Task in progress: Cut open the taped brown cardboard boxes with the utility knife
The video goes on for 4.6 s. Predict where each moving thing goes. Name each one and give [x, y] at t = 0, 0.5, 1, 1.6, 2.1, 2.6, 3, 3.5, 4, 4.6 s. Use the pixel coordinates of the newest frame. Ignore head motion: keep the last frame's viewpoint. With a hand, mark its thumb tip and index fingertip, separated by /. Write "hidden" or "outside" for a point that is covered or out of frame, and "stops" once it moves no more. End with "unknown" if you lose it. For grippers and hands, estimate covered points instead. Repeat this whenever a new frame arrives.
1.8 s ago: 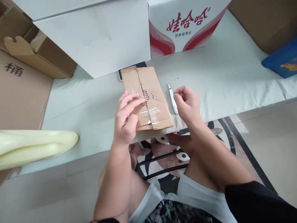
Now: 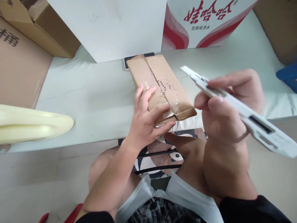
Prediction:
taped brown cardboard box: [160, 89] [156, 90] stops
white utility knife: [239, 111] [219, 112] [224, 129] [222, 130] [222, 134] [217, 140] [213, 142] [217, 139] [217, 144] [218, 147]
right hand: [211, 92]/[206, 91] [191, 98]/[182, 101] [177, 108]/[181, 106] [175, 110]/[179, 112] [177, 110]/[179, 110] [176, 112]/[179, 112] [175, 113]/[178, 114] [175, 112]/[176, 112] [177, 114]/[178, 118] [177, 115]/[183, 123]

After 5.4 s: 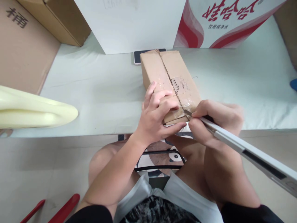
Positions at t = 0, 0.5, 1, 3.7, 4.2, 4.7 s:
taped brown cardboard box: [168, 87] [170, 87] [174, 86] hidden [156, 129] [161, 123]
white utility knife: [246, 151] [254, 147] [263, 156] hidden [194, 87] [194, 87]
left hand: [186, 123]/[177, 108] [186, 125]/[177, 103] [185, 122]/[177, 97] unknown
right hand: [195, 121]/[205, 129] [200, 125]/[210, 132] [206, 125]/[218, 136] [196, 91]/[193, 92] [199, 101]/[178, 104] [199, 90]/[196, 87]

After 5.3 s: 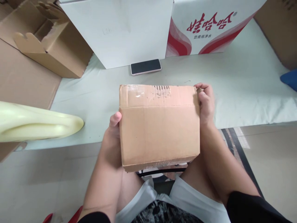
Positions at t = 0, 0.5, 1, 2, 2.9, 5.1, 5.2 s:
taped brown cardboard box: [160, 128] [144, 109] [144, 101] [146, 100] [134, 113] [245, 33] [245, 33]
left hand: [118, 112]/[143, 107] [95, 95]/[118, 93] [96, 94]/[118, 91] unknown
right hand: [196, 94]/[193, 89] [200, 91]/[197, 85] [169, 106]/[181, 89] [152, 130]/[151, 124] [181, 103]/[176, 99] unknown

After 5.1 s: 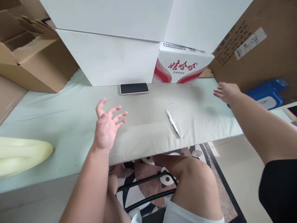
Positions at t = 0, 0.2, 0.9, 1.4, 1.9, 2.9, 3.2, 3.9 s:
brown cardboard box with notched flaps: [37, 62] [37, 62] [6, 68] [47, 78] [139, 139] [150, 134] [155, 123] [150, 126]
left hand: [107, 112]/[106, 99] [95, 114]/[99, 102] [37, 124]/[71, 125] [6, 143]/[35, 146] [64, 124]/[70, 112] [101, 121]/[113, 120] [108, 118]/[114, 115] [126, 116]/[129, 105]

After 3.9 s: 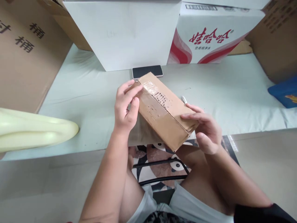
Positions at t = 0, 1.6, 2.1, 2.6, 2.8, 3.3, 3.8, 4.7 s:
brown cardboard box with notched flaps: [163, 111] [161, 100] [174, 102] [166, 110] [165, 111] [167, 112] [179, 121] [171, 121]
white utility knife: [184, 100] [184, 100] [184, 100] [184, 100] [184, 100] [210, 93] hidden [201, 135]
right hand: [194, 136]/[188, 119] [197, 134]/[185, 104] [196, 128]/[188, 109] [186, 132]/[175, 112] [187, 111]/[185, 100] [205, 95]/[203, 91] [209, 111]/[208, 102] [182, 119]/[182, 114]

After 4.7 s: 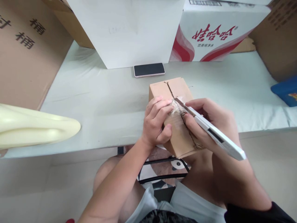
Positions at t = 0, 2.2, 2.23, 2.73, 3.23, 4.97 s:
brown cardboard box with notched flaps: [175, 118] [186, 114] [186, 114] [181, 116] [179, 116] [138, 96]
white utility knife: [211, 129] [275, 138] [275, 138] hidden [277, 147] [183, 106]
left hand: [172, 125]/[175, 110] [169, 120]/[175, 107] [168, 119]/[176, 107] [168, 115]/[174, 111] [170, 117]/[173, 114] [121, 95]/[126, 96]
right hand: [186, 116]/[185, 111] [226, 123]/[231, 122] [226, 123]/[231, 122] [223, 122]/[228, 120] [218, 126]/[220, 122] [189, 107]/[183, 102]

